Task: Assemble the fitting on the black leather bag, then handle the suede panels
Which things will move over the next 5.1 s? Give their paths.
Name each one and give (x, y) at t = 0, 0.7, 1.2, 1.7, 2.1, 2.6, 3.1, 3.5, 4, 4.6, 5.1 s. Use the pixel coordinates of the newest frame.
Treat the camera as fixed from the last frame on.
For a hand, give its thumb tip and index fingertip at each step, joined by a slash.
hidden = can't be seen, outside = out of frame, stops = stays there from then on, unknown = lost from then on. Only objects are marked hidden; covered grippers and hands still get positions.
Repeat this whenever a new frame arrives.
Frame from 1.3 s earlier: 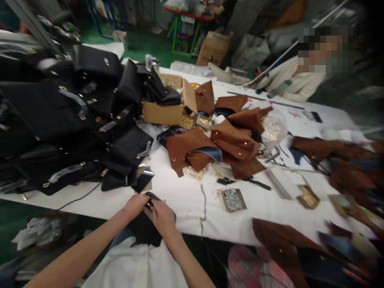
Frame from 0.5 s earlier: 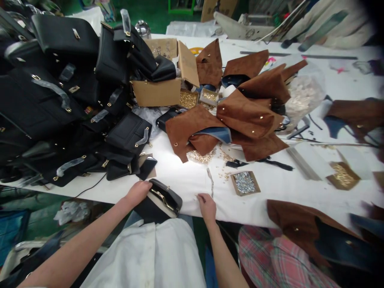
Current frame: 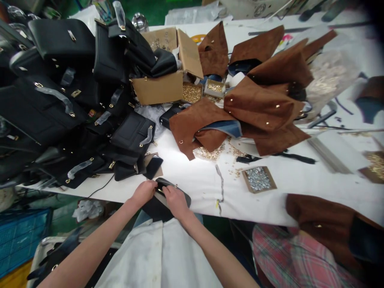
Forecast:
black leather bag with beige lining: (166, 202) (166, 199) (165, 200) (166, 200) (167, 200) (167, 200) (168, 199) (171, 198) stops
left hand: (153, 188)/(156, 190) (155, 187)/(154, 181) (155, 190)/(156, 186) (156, 190)/(157, 186) (157, 188)/(157, 185) (157, 189)/(156, 185) (155, 190)/(158, 186) (156, 188)/(158, 186) (160, 185)/(161, 186) (164, 184)/(162, 189) (160, 185)/(162, 187)
right hand: (166, 193)/(161, 189) (159, 189)/(155, 189) (158, 188)/(156, 187) (157, 187)/(156, 186) (158, 187)/(157, 186) (157, 189)/(157, 188) (161, 190)/(159, 189) (163, 189)/(160, 189) stops

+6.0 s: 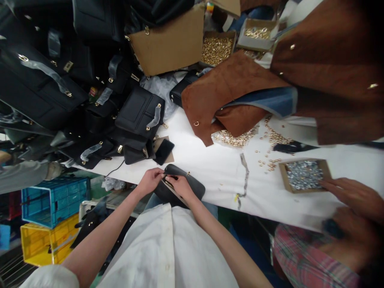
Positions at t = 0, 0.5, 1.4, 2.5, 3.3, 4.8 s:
black leather bag with beige lining: (179, 187) (177, 186) (165, 189) (155, 191) stops
left hand: (165, 175)/(167, 176) (162, 177)/(165, 175) (155, 177)/(158, 175) (150, 175)/(154, 174) (153, 172)/(157, 172) (153, 172)/(156, 172)
right hand: (168, 177)/(166, 177) (167, 176)/(165, 175) (156, 180)/(158, 176) (155, 179)/(154, 176) (157, 177)/(156, 177) (157, 176)/(159, 172)

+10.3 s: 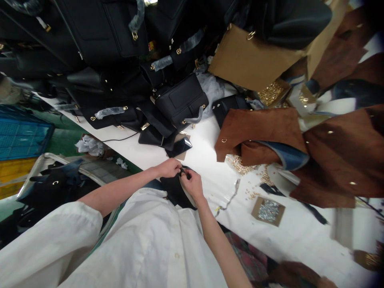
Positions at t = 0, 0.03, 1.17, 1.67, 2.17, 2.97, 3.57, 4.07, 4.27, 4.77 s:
black leather bag with beige lining: (179, 189) (179, 189) hidden hidden (190, 195) (201, 198) (196, 199) (202, 202) (198, 200) (192, 197)

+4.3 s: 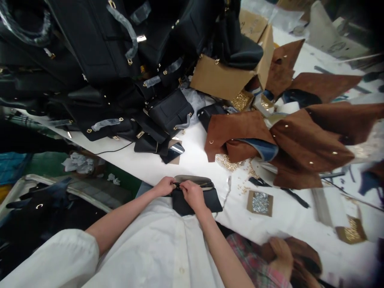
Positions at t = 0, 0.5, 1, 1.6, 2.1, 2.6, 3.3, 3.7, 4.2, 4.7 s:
black leather bag with beige lining: (197, 196) (191, 194) (190, 196) (186, 194) (183, 194) (184, 195) (185, 196) (186, 196) (190, 196) (192, 196)
left hand: (174, 187)/(176, 188) (173, 186)/(172, 187) (172, 187)/(172, 188) (170, 186)/(171, 187) (168, 185)/(172, 186) (169, 186)/(173, 186) (168, 187)/(171, 189) (168, 186)/(174, 187) (170, 188)/(173, 189) (173, 187)/(176, 179)
right hand: (183, 186)/(180, 187) (177, 184)/(174, 185) (174, 186)/(173, 188) (171, 185)/(169, 187) (170, 184)/(169, 187) (171, 186)/(170, 188) (172, 186)/(170, 183) (173, 186)/(172, 183) (175, 187)/(172, 183) (176, 188)/(175, 187)

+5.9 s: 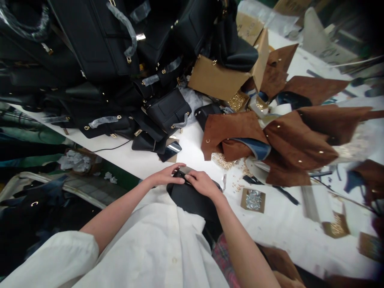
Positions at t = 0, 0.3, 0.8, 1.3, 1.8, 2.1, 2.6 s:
black leather bag with beige lining: (195, 194) (201, 202) (198, 205) (192, 207) (182, 206) (168, 207) (170, 211)
left hand: (184, 181)/(187, 167) (184, 183)/(196, 167) (175, 183)/(192, 169) (167, 183)/(184, 171) (159, 175)/(171, 170) (148, 190)/(163, 181) (145, 213)/(164, 190)
right hand: (187, 176)/(188, 181) (190, 175)/(189, 179) (186, 177)/(188, 183) (177, 178)/(182, 185) (168, 189)/(166, 186) (168, 207)/(159, 198) (167, 229)/(159, 214)

